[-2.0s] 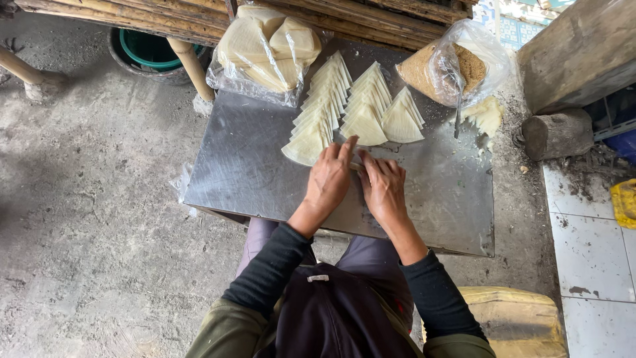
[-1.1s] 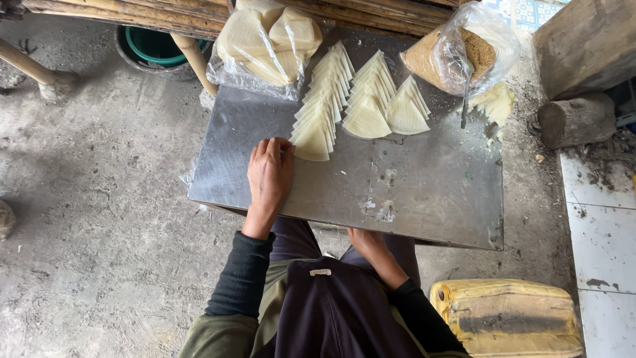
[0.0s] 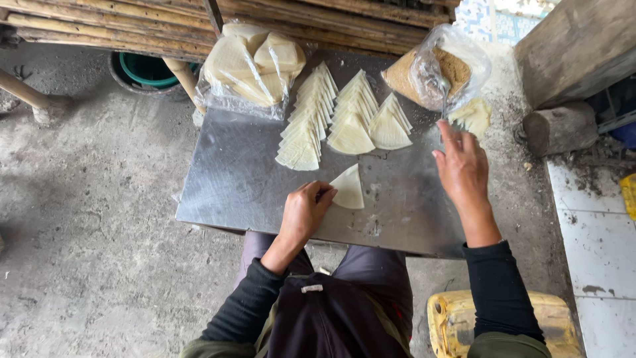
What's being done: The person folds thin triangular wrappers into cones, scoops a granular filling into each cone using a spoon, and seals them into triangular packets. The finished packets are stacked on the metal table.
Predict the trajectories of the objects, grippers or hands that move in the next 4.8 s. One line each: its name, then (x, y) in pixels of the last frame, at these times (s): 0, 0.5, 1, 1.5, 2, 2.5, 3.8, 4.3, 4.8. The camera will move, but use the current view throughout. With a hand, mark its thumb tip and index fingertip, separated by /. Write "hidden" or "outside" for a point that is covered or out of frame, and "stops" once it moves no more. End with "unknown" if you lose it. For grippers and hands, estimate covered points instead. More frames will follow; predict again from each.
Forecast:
metal spoon: (444, 107) (451, 93) (452, 90) (487, 95) (406, 180) (370, 203) (439, 106) (433, 111) (433, 111)
right hand: (435, 154)/(444, 123) (452, 103)/(454, 92) (465, 99)/(463, 92) (512, 104)/(506, 100) (441, 192)/(437, 187) (400, 224)/(396, 213) (440, 138)/(454, 104) (369, 222)/(365, 208) (357, 208)/(352, 198)

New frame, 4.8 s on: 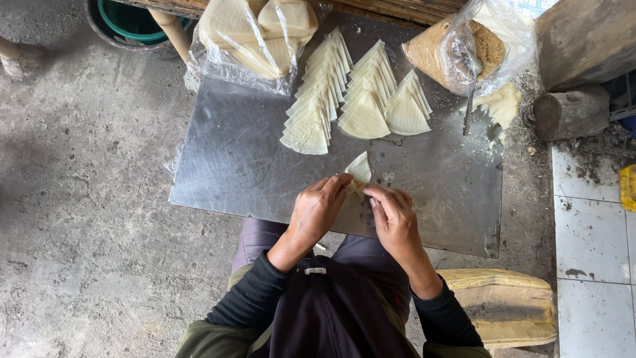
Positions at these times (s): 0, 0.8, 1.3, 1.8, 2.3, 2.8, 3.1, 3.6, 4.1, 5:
thin triangular wrapper: (358, 174) (358, 171) (358, 170) (359, 170) (360, 167) (359, 165) (362, 166) (361, 162) stops
left hand: (347, 189)/(347, 176) (348, 192)/(351, 182) (347, 195)/(351, 186) (344, 192)/(354, 181) (353, 175)/(354, 171) (348, 181)/(349, 174) (351, 177)/(349, 173) (351, 170)/(347, 164) (350, 171)/(346, 165) (350, 164)/(353, 156)
right hand: (372, 200)/(367, 189) (361, 203)/(361, 189) (359, 203)/(360, 188) (360, 199)/(363, 183) (365, 181)/(365, 174) (358, 187)/(360, 179) (363, 182)/(363, 177) (359, 177)/(360, 171) (359, 175)/(362, 169) (366, 172)/(364, 164)

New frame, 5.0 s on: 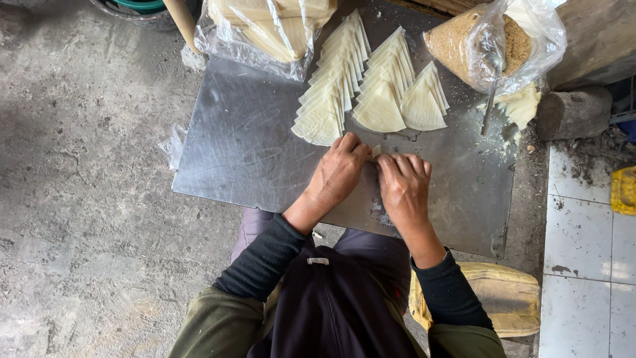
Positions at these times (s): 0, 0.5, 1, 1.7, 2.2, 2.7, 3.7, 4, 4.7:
metal spoon: (491, 98) (491, 98) (491, 98) (491, 98) (491, 98) (491, 98) (503, 80) (513, 73) (544, 85)
thin triangular wrapper: (375, 154) (368, 175) (375, 164) (342, 267) hidden hidden hidden hidden hidden
thin triangular wrapper: (318, 128) (318, 128) (318, 128) (318, 128) (328, 128) (377, 123) (360, 180) stops
left hand: (363, 158)/(366, 150) (356, 179)/(362, 168) (355, 176)/(360, 159) (296, 136)/(289, 128) (309, 127)/(299, 125) (375, 104)/(369, 100) (344, 181)/(340, 177) stops
right hand: (380, 167)/(379, 158) (372, 193)/(378, 172) (375, 177)/(383, 147) (349, 268)/(347, 258) (346, 238)/(346, 226) (372, 268)/(370, 255) (506, 96)/(513, 84) (524, 81)/(524, 75) (574, 99)/(566, 94)

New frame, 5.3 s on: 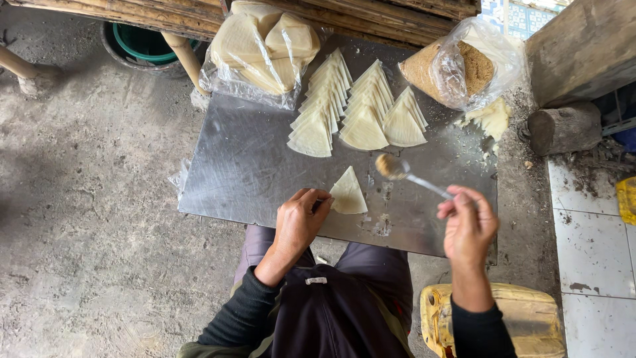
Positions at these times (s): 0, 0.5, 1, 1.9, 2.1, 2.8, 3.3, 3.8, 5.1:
metal spoon: (421, 182) (375, 209) (369, 209) (457, 109) stops
left hand: (330, 200)/(326, 196) (327, 198)/(323, 194) (325, 197)/(323, 193) (327, 200)/(329, 191) (331, 199)/(332, 189) (340, 201)/(338, 189) (338, 204)/(340, 194) (338, 210)/(341, 197) (338, 193)/(335, 185)
right hand: (460, 196)/(455, 191) (405, 234)/(403, 224) (396, 239)/(394, 231) (453, 147)/(469, 121) (387, 204)/(386, 195) (362, 205)/(358, 193) (352, 205)/(351, 194) (351, 209)/(348, 198) (352, 195)/(353, 186)

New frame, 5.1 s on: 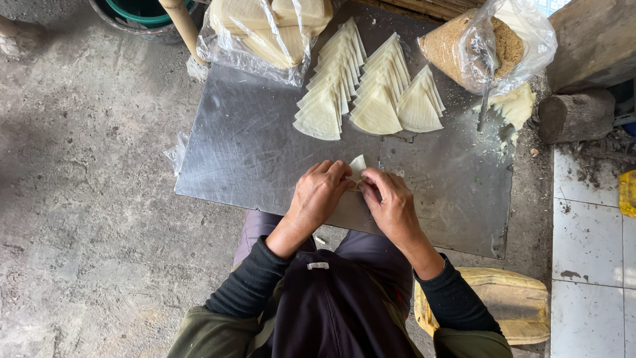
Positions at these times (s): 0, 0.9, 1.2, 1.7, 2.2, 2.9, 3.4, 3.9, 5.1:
thin triangular wrapper: (357, 171) (357, 169) (358, 168) (358, 168) (357, 169) (349, 162) (358, 161) (342, 268) hidden
thin triangular wrapper: (318, 122) (318, 122) (318, 122) (318, 122) (318, 122) (318, 122) (318, 122) (318, 122) (324, 108)
left hand: (348, 183)/(346, 174) (349, 184)/(343, 176) (350, 184)/(346, 176) (350, 177)/(344, 170) (349, 180)/(344, 175) (339, 166)/(345, 150) (350, 163)/(348, 155) (295, 136)/(287, 127) (327, 124)/(321, 124)
right hand: (363, 185)/(364, 176) (356, 189)/(359, 183) (359, 184)/(358, 177) (359, 182)/(359, 175) (361, 181)/(360, 172) (353, 170)/(356, 141) (362, 166)/(361, 153) (346, 267)/(344, 260) (337, 120)/(340, 115)

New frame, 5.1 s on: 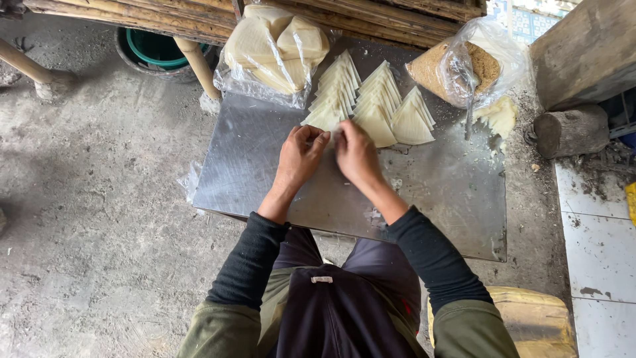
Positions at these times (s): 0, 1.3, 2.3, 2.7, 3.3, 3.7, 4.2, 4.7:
metal spoon: (470, 106) (470, 106) (497, 85) (513, 88) (451, 160) (395, 187) (385, 188) (445, 167)
thin triangular wrapper: (323, 121) (362, 179) stops
thin triangular wrapper: (333, 123) (376, 128) stops
left hand: (326, 136)/(321, 137) (347, 182)/(341, 179) (347, 182)/(342, 178) (345, 181)/(341, 178) (343, 179)/(338, 176) stops
right hand: (335, 131)/(337, 127) (451, 140)/(478, 112) (510, 92)/(507, 85) (537, 99)/(533, 92) (486, 176)/(484, 171) (423, 203)/(417, 195) (414, 214)/(412, 204) (478, 193)/(472, 184)

